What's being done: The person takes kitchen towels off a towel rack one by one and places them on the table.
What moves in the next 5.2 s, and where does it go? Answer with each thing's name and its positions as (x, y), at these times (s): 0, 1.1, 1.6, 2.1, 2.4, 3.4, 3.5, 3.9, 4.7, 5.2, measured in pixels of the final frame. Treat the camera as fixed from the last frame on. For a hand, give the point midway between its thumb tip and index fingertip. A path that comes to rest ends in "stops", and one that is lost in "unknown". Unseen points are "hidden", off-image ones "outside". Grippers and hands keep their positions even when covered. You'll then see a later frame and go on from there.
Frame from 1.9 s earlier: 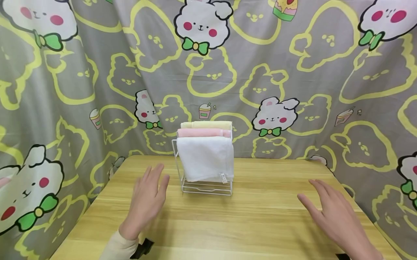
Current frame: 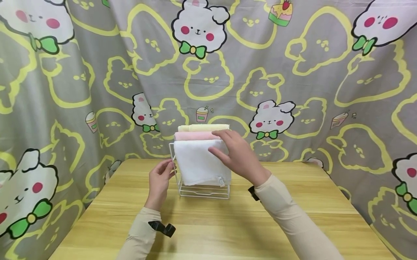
white towel: (203, 162) (201, 162) (201, 161) (199, 156) (197, 160) (199, 167) (200, 167) (199, 170) (198, 173) (198, 179)
right hand: (211, 142) (201, 144) (201, 142) (201, 138) (203, 144) (208, 161) (208, 162) (206, 167) (205, 173) (203, 179)

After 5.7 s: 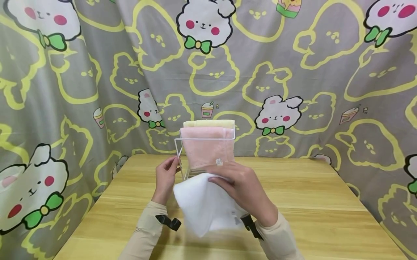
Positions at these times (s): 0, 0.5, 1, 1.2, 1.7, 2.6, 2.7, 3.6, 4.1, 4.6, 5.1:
white towel: (205, 204) (203, 195) (205, 203) (204, 205) (199, 218) (199, 224) (200, 223) (207, 219) (208, 219) stops
right hand: (208, 178) (207, 178) (206, 183) (205, 184) (199, 196) (198, 196) (200, 195) (209, 190) (210, 191) (212, 196) (214, 193)

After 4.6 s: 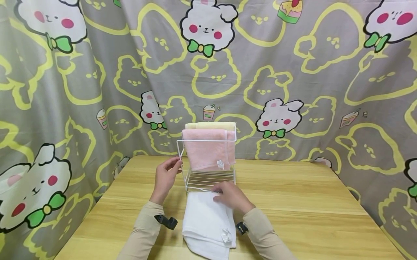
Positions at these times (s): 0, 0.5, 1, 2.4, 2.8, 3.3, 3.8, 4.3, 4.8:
right hand: (213, 197) (215, 194) (215, 190) (220, 157) (224, 138) (215, 129) (211, 130) (209, 132) (208, 133)

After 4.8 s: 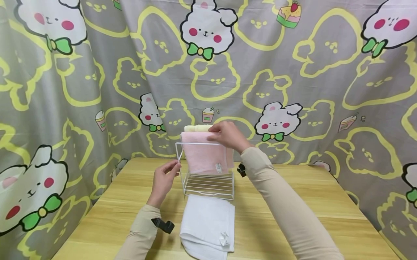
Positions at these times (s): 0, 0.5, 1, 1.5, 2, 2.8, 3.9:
pink towel: (208, 152) (208, 152) (209, 150) (210, 147) (211, 142) (215, 129) (248, 146)
right hand: (207, 135) (208, 136) (209, 132) (212, 128) (216, 123) (225, 111) (261, 121)

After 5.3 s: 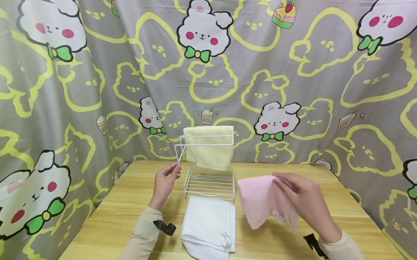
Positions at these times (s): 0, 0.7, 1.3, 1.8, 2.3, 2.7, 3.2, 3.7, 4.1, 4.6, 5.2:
pink towel: (267, 199) (267, 224) (260, 226) (263, 229) stops
right hand: (277, 181) (271, 202) (262, 199) (265, 202) (263, 206) (263, 204) (264, 203) (265, 201) (266, 195) (264, 159) (240, 123)

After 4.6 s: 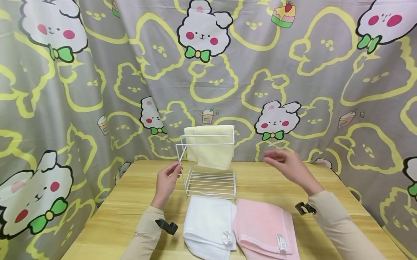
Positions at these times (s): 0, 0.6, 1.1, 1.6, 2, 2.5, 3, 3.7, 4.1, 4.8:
pale yellow towel: (210, 147) (210, 147) (210, 147) (210, 147) (209, 147) (210, 146) (209, 139) (213, 125) (221, 121) (235, 124)
right hand: (265, 158) (241, 122) (220, 120) (212, 125) (210, 130) (212, 126) (212, 117) (221, 104) (232, 101) (252, 101)

